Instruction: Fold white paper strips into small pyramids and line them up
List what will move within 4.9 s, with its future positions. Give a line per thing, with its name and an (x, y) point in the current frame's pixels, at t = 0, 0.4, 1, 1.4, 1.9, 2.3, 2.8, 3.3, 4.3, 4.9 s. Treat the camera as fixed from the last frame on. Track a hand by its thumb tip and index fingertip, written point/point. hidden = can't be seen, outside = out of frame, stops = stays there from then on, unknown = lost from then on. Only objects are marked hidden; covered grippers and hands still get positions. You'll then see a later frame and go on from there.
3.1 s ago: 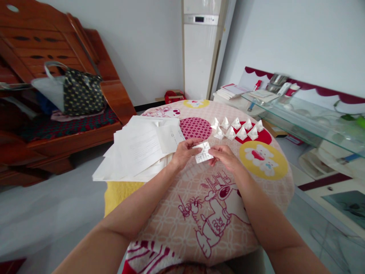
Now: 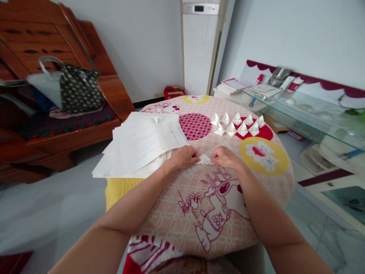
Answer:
left hand: (199, 159)/(194, 162) (198, 161)/(195, 163) (198, 159)/(194, 162) (198, 159)/(195, 161) (198, 159)/(195, 161) (198, 159)/(195, 160) (198, 162)/(205, 168) (198, 161)/(205, 167) (200, 161)/(204, 157) (195, 162)/(207, 155)
right hand: (214, 161)/(215, 164) (214, 161)/(214, 164) (215, 161)/(214, 164) (213, 161)/(214, 163) (214, 163)/(215, 166) (215, 163)/(215, 166) (209, 164)/(214, 165) (216, 162)/(217, 162) (203, 163)/(206, 164) (204, 163)/(207, 164)

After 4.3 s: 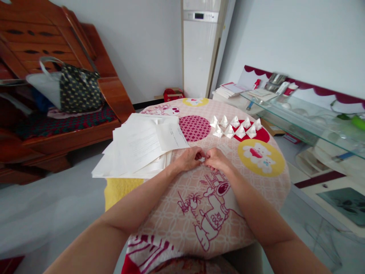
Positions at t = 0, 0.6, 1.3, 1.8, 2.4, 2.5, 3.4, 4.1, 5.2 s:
small folded white printed paper: (202, 160) (201, 160) (206, 160) (204, 149) (205, 147) stops
left hand: (199, 162)/(203, 158) (194, 163)/(206, 156) (201, 161)/(200, 161) (205, 151)/(198, 158) (203, 146)/(194, 154) (203, 146)/(195, 154) (200, 146)/(198, 150) (203, 147)/(204, 140) (204, 148)/(201, 143)
right hand: (202, 164)/(205, 165) (203, 164)/(206, 165) (207, 154)/(208, 155) (204, 154)/(208, 160) (206, 151)/(209, 158) (206, 150)/(209, 157) (209, 146)/(205, 141) (208, 145)/(206, 140) (208, 146)/(205, 138)

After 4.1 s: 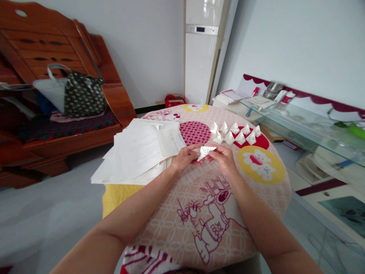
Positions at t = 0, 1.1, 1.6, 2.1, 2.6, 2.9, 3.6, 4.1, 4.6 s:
small folded white printed paper: (205, 152) (205, 152) (205, 153) (204, 156) (202, 158) (201, 159) (201, 161) (203, 156) (205, 154)
left hand: (203, 154)/(204, 146) (204, 155)/(202, 149) (205, 154)/(205, 154) (203, 149)/(205, 152) (204, 152)/(201, 157) (203, 154)/(201, 158) (202, 155)/(199, 160) (201, 148)/(200, 158) (201, 151)/(196, 160)
right hand: (209, 152)/(206, 146) (208, 153)/(205, 144) (207, 156)/(202, 157) (208, 156)/(201, 156) (207, 155)/(203, 157) (206, 153)/(205, 157) (201, 160)/(204, 164) (203, 159)/(206, 163) (204, 157)/(208, 161)

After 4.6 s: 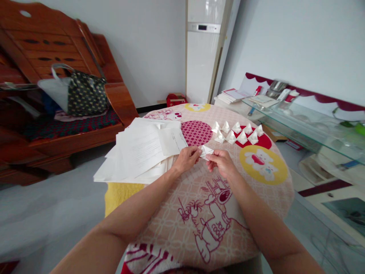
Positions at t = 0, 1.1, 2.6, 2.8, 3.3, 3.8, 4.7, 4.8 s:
small folded white printed paper: (206, 153) (203, 160) (205, 162) (205, 164) (204, 167) (205, 167) (203, 165) (203, 165)
left hand: (202, 150)/(198, 159) (205, 153)/(199, 160) (203, 159)/(206, 152) (201, 162)/(205, 155) (199, 164)/(204, 163) (201, 169)/(202, 168) (198, 162)/(196, 164) (198, 162)/(195, 164)
right hand: (205, 156)/(209, 160) (201, 163)/(205, 167) (206, 163)/(209, 166) (206, 165)/(208, 164) (208, 166)/(206, 163) (208, 170)/(205, 170) (207, 163)/(208, 165) (207, 162)/(208, 165)

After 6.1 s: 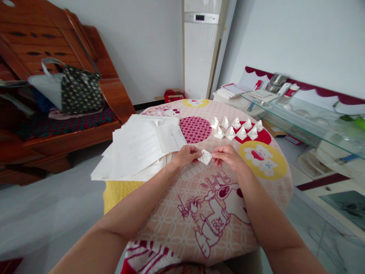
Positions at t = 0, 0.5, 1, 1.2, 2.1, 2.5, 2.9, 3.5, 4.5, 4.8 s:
small folded white printed paper: (205, 157) (205, 160) (205, 163) (205, 164) (205, 164) (204, 162) (204, 162) (205, 150) (204, 162) (205, 161)
left hand: (203, 155)/(202, 157) (202, 158)/(199, 161) (198, 162)/(203, 160) (197, 162)/(204, 161) (200, 160)/(203, 160) (195, 161)/(203, 157) (200, 161)/(203, 158) (203, 153)/(201, 151) (199, 164)/(201, 166) (199, 163)/(201, 165)
right hand: (210, 155)/(212, 158) (209, 159)/(211, 162) (210, 160)/(208, 161) (206, 160)/(207, 160) (206, 160)/(208, 161) (208, 161)/(208, 161) (207, 161)/(209, 161) (206, 153)/(207, 155) (207, 166)/(206, 168) (208, 165)/(210, 168)

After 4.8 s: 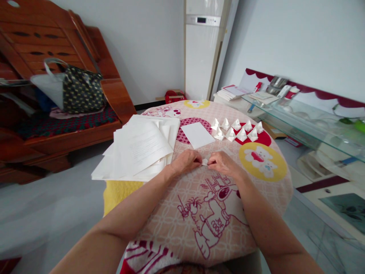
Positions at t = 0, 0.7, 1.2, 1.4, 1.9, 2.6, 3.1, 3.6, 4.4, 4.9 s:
left hand: (199, 164)/(201, 166) (200, 161)/(198, 164) (199, 161)/(198, 165) (198, 159)/(198, 163) (199, 160)/(196, 160) (199, 160)/(205, 163) (199, 161)/(205, 163) (199, 160)/(205, 160) (205, 160)/(203, 161) (208, 159)/(204, 163)
right hand: (208, 166)/(210, 169) (211, 166)/(213, 168) (210, 166)/(213, 169) (209, 164)/(213, 169) (210, 164)/(213, 168) (207, 163)/(213, 166) (208, 166)/(212, 166) (210, 165)/(215, 167) (206, 160)/(211, 164) (207, 159)/(212, 162)

